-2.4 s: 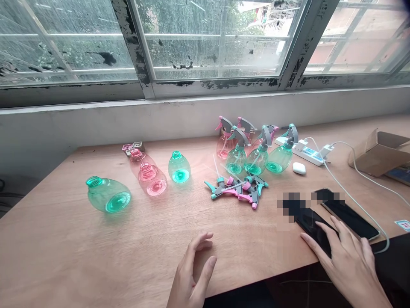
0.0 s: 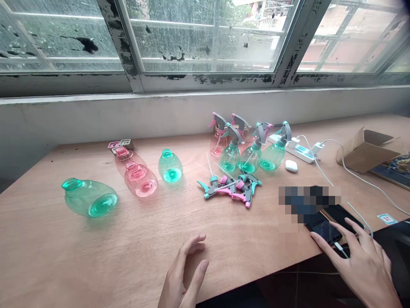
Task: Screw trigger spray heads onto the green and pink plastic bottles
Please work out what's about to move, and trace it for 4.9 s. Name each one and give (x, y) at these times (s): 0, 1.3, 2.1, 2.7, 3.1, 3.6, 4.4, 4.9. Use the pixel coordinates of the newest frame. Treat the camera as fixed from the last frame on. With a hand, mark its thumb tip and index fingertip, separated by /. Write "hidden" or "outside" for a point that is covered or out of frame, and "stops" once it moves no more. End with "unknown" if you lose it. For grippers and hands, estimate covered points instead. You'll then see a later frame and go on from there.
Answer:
black smartphone with white charging cable: (316, 220) (305, 218) (299, 225) (303, 230) (309, 230) (308, 230) (303, 229) (303, 229)
right hand: (318, 239)/(328, 225) (285, 210)/(293, 198) (284, 207)/(281, 196) (286, 207)/(283, 198) (295, 211)/(288, 199) (295, 205)/(289, 198) (298, 215)/(287, 201) (297, 210)/(287, 202)

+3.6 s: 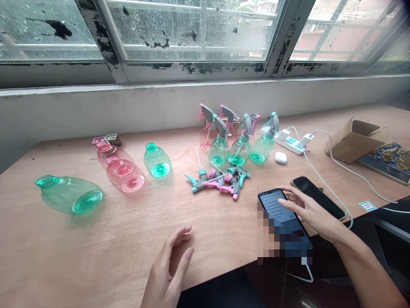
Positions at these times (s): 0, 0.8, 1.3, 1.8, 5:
black smartphone with white charging cable: (284, 221) (281, 219) (281, 219) (296, 209) (310, 216)
left hand: (188, 246)/(188, 232) (187, 247)/(188, 232) (186, 248)/(188, 232) (187, 248)/(188, 232) (54, 241)/(22, 232)
right hand: (278, 197)/(274, 190) (281, 206)/(272, 193) (281, 202)/(272, 194) (290, 189)/(285, 187) unknown

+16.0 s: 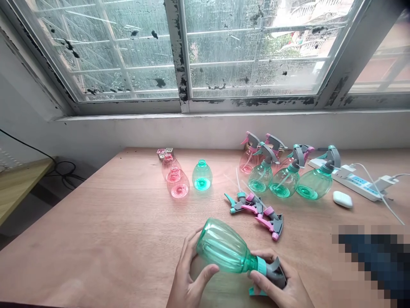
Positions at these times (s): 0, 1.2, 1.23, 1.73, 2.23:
left hand: (215, 260)/(206, 231) (216, 259)/(209, 233) (216, 259)/(210, 233) (212, 256)/(208, 237) (222, 268)/(209, 235)

